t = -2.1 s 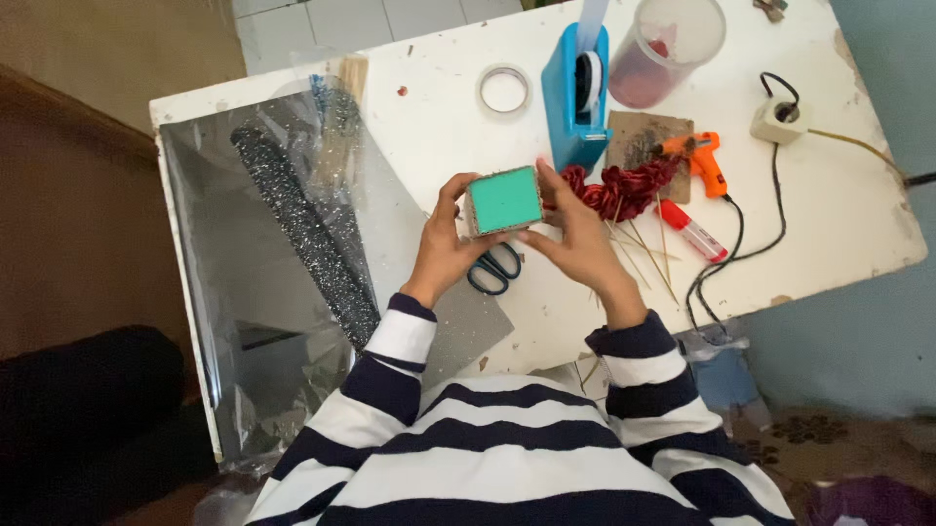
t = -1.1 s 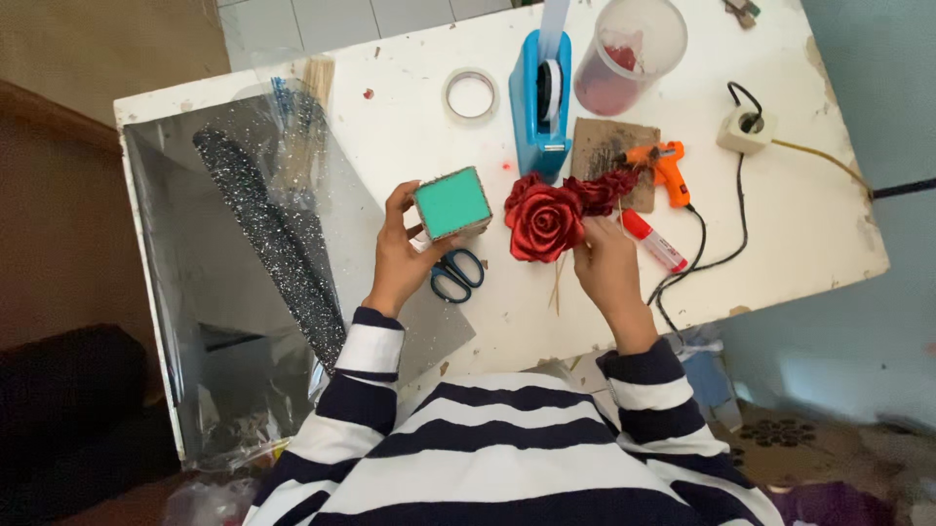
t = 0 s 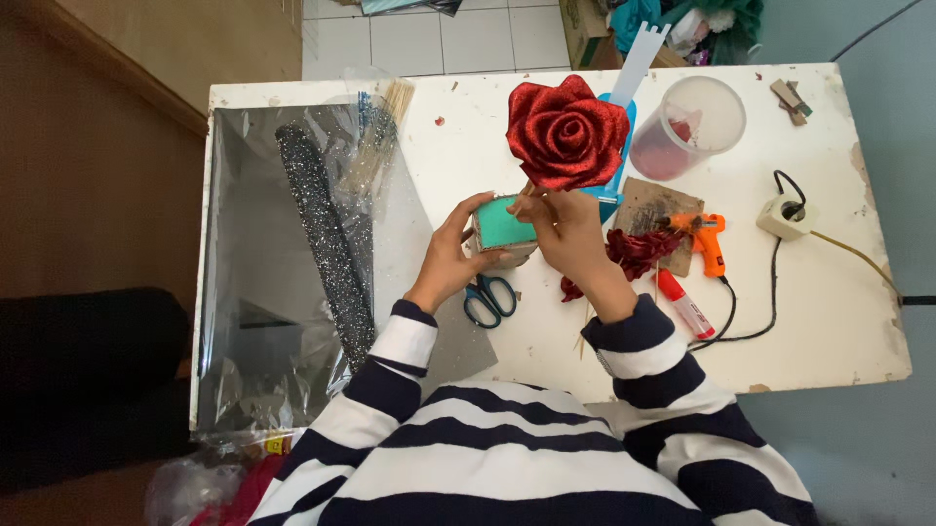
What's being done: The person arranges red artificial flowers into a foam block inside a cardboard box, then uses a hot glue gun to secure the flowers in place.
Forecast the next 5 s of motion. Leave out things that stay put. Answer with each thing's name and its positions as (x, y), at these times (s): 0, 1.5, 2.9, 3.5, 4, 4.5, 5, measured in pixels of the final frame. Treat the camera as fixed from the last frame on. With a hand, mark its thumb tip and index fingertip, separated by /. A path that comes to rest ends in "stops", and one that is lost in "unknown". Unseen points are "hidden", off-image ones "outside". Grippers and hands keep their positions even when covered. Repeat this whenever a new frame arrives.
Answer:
red artificial rose on a stick: (567, 133) (558, 129) (534, 150) (530, 151) (538, 166) (521, 173) (526, 170)
left hand: (511, 262)/(493, 201) (515, 253)/(503, 203) (515, 208)/(522, 198) (517, 254)/(483, 188) (504, 255)/(500, 218) (498, 251)/(491, 210) (501, 254)/(497, 217)

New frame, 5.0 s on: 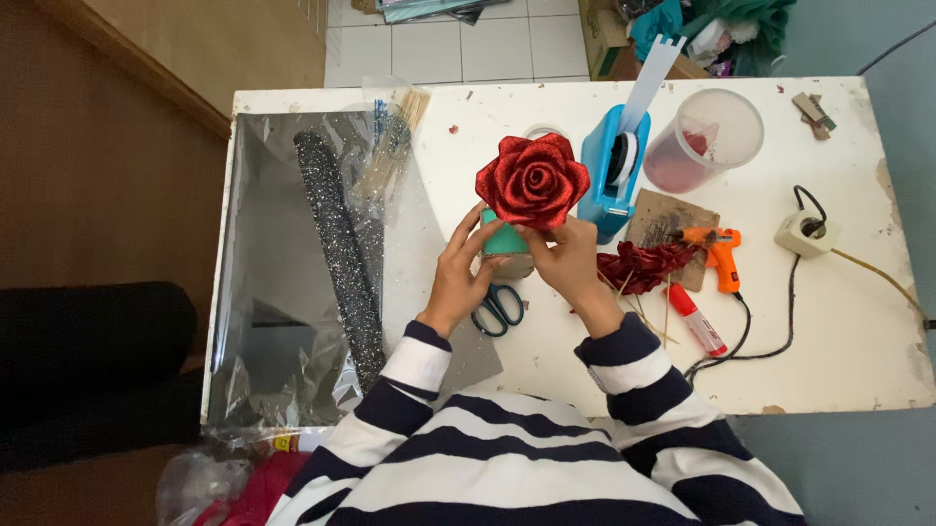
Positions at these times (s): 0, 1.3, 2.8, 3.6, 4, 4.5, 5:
red artificial rose on a stick: hidden (644, 265) (658, 151) (656, 151) (628, 148) (639, 164) (630, 184)
right hand: (522, 227)/(524, 234) (615, 303)/(621, 307) (591, 204)/(586, 201) (561, 221)/(564, 214) (549, 215)/(553, 212) (549, 218)/(558, 226) (547, 220)/(549, 231)

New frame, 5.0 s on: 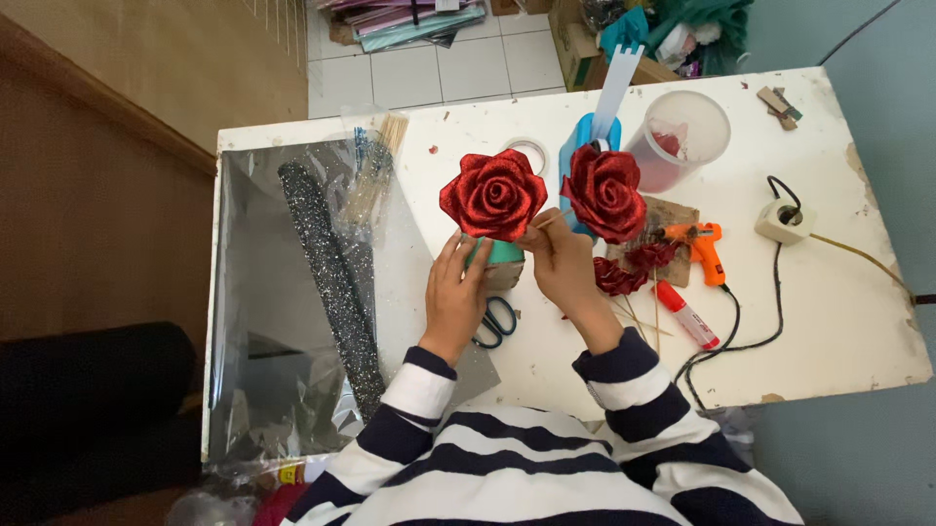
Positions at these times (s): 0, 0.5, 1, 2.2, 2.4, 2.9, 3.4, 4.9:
red artificial rose on a stick: (604, 191) (595, 195) (585, 191) (576, 205) (576, 199) stops
left hand: (491, 273)/(491, 246) (492, 273)/(491, 243) (498, 273)/(491, 241) (492, 249)/(498, 247) (497, 246)/(500, 243) (507, 292)/(489, 255) stops

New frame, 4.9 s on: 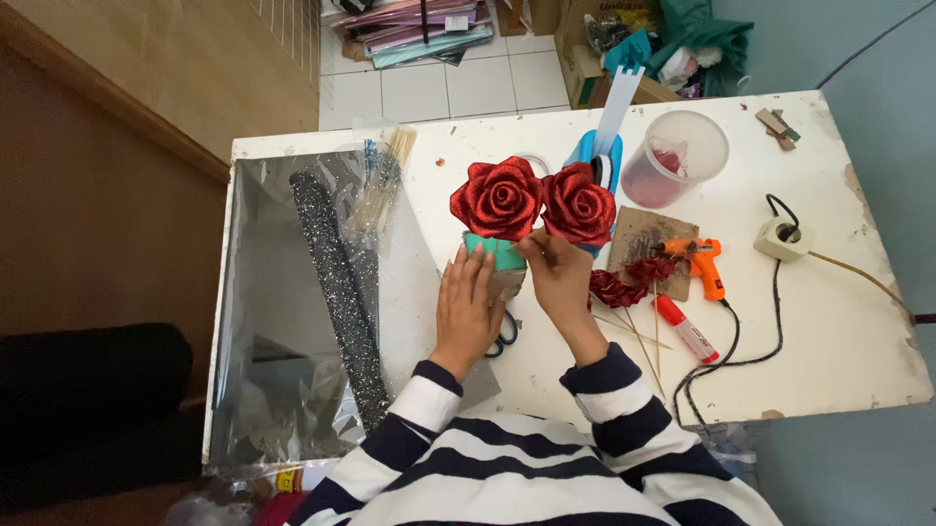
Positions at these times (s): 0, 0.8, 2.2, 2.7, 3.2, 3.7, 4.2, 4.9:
red artificial rose on a stick: (578, 205) (578, 211) (590, 167) (581, 199) (582, 199) (575, 205) (575, 211) (588, 208)
left hand: (506, 297)/(493, 261) (501, 298)/(490, 262) (498, 300)/(505, 272) stops
right hand: (522, 244)/(525, 256) (521, 249)/(522, 244) (532, 231)/(533, 242) (526, 249)/(527, 258) (524, 248)/(525, 251) (522, 250)/(519, 259) (523, 250)/(523, 256) (613, 303)/(610, 300)

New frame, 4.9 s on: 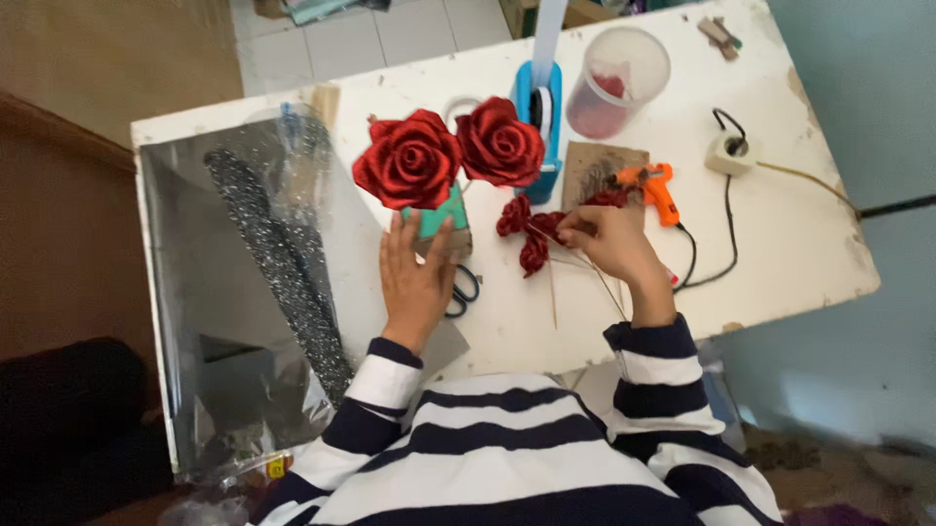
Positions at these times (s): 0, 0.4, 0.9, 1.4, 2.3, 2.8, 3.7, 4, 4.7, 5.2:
red artificial rose on a stick: (551, 228) (574, 229) (531, 203) (487, 253) (370, 212) (246, 181) (272, 173) (260, 179) (289, 174) (312, 177)
left hand: (456, 260)/(452, 228) (452, 260)/(448, 227) (455, 259)/(456, 226) (446, 260)/(451, 229) (428, 246)/(432, 235) (342, 213)/(350, 203) (393, 213)/(386, 201) (386, 212)/(379, 198) (393, 213)/(393, 205) (398, 213)/(405, 210)
right hand: (564, 244)/(561, 240) (560, 259)/(562, 257) (564, 230)/(565, 234) (503, 251)/(513, 245) (454, 251)/(447, 241) (463, 241)/(443, 227) stops

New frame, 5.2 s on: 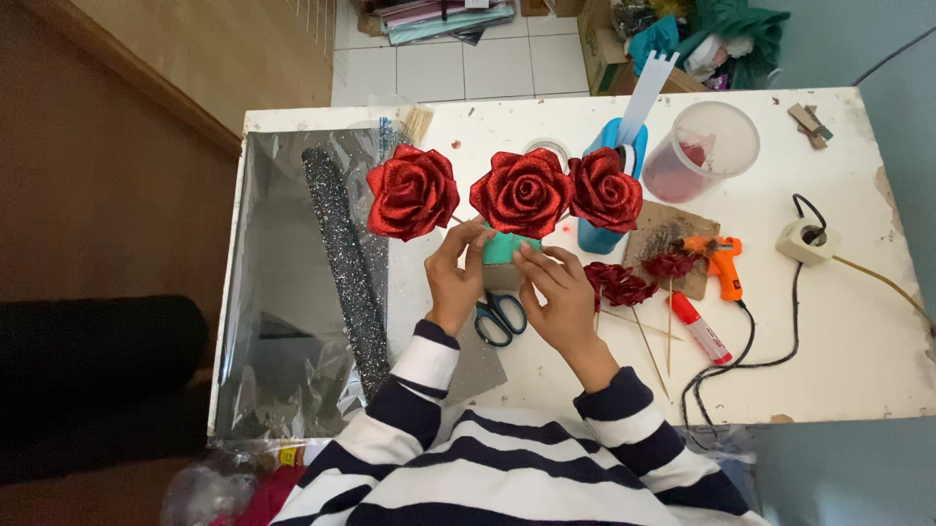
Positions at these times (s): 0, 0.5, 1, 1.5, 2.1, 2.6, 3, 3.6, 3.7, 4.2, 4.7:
red artificial rose on a stick: (412, 193) (397, 203) (411, 206) (412, 204) (416, 207) (413, 202) (426, 206) stops

